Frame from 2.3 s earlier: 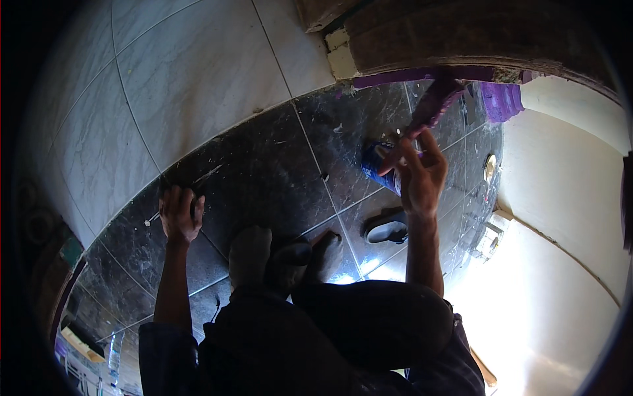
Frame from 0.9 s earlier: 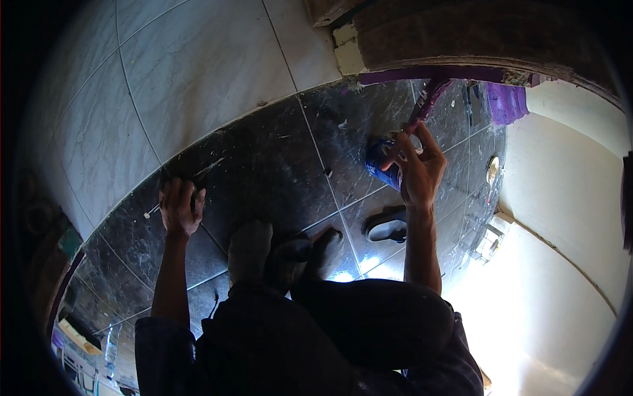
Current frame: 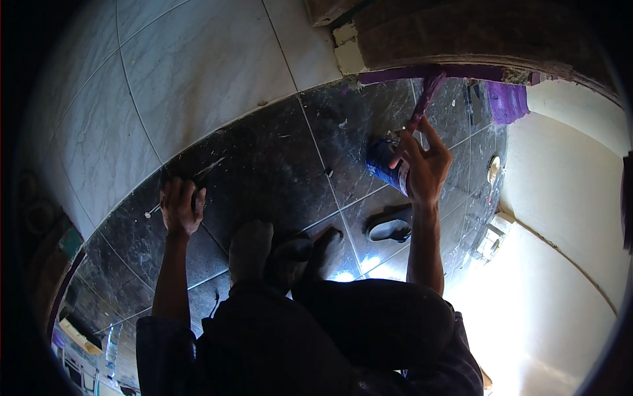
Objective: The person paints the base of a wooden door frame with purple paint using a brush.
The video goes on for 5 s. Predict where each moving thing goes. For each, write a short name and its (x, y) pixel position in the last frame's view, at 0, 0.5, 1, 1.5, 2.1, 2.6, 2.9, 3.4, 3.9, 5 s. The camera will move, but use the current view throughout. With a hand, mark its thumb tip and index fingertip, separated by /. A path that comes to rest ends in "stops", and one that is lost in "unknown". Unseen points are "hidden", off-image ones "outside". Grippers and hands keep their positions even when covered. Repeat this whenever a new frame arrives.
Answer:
purple-coated paintbrush: (420, 111) (416, 113) (421, 109) (420, 115) (417, 129) (437, 119) (437, 125) (436, 121) (463, 130) (393, 168)
left hand: (204, 187)/(193, 193) (204, 188)/(192, 192) (204, 187)/(192, 192) (205, 187)/(193, 191) (203, 187)/(192, 191) (203, 187)/(191, 192) (205, 186)/(193, 191) (205, 187)/(193, 192) (202, 186)/(191, 190) (221, 172)/(205, 162)
right hand: (402, 138)/(414, 117) (402, 142)/(414, 119) (407, 137)/(418, 116) (407, 141)/(420, 118) (415, 154)/(406, 138) (454, 148)/(432, 137) (451, 149)/(431, 142) (451, 148)/(431, 137) (444, 160)/(439, 140) (380, 198)/(380, 171)

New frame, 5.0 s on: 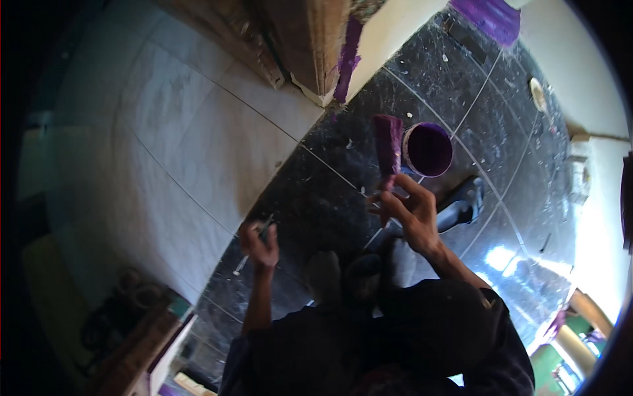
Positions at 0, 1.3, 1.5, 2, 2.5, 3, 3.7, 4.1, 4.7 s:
purple-coated paintbrush: (389, 161) (417, 162) (417, 161) (415, 160) (422, 162) (421, 162) (419, 158) stops
left hand: (274, 225)/(260, 223) (332, 59)/(270, 33) (334, 62)/(268, 36) (335, 72)/(282, 46) (324, 86)/(287, 50) (298, 109)/(298, 104) (327, 79)/(286, 61) (330, 89)/(268, 58) (337, 75)/(276, 53)
right hand: (386, 195)/(382, 170) (410, 194)/(406, 170) (411, 193)/(407, 167) (410, 192)/(406, 166) (416, 196)/(414, 167) (415, 194)/(413, 166) (415, 190)/(408, 172) (417, 194)/(409, 176) (413, 188)/(411, 162)

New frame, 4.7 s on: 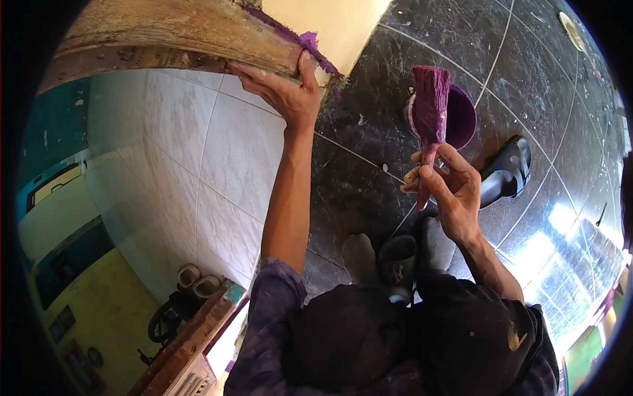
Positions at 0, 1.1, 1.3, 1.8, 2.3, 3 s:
purple-coated paintbrush: (430, 127) (434, 130) (452, 122) (469, 107) (464, 107) (463, 111)
left hand: (313, 55)/(232, 64) (320, 89)/(275, 77) (323, 71)/(260, 70) (322, 68)/(262, 69) (326, 75)/(264, 71) (325, 74)/(263, 72)
right hand: (423, 170)/(422, 135) (426, 178)/(428, 137) (439, 175)/(440, 133) (455, 164)/(452, 125) (450, 161)/(449, 121) (449, 167)/(449, 123)

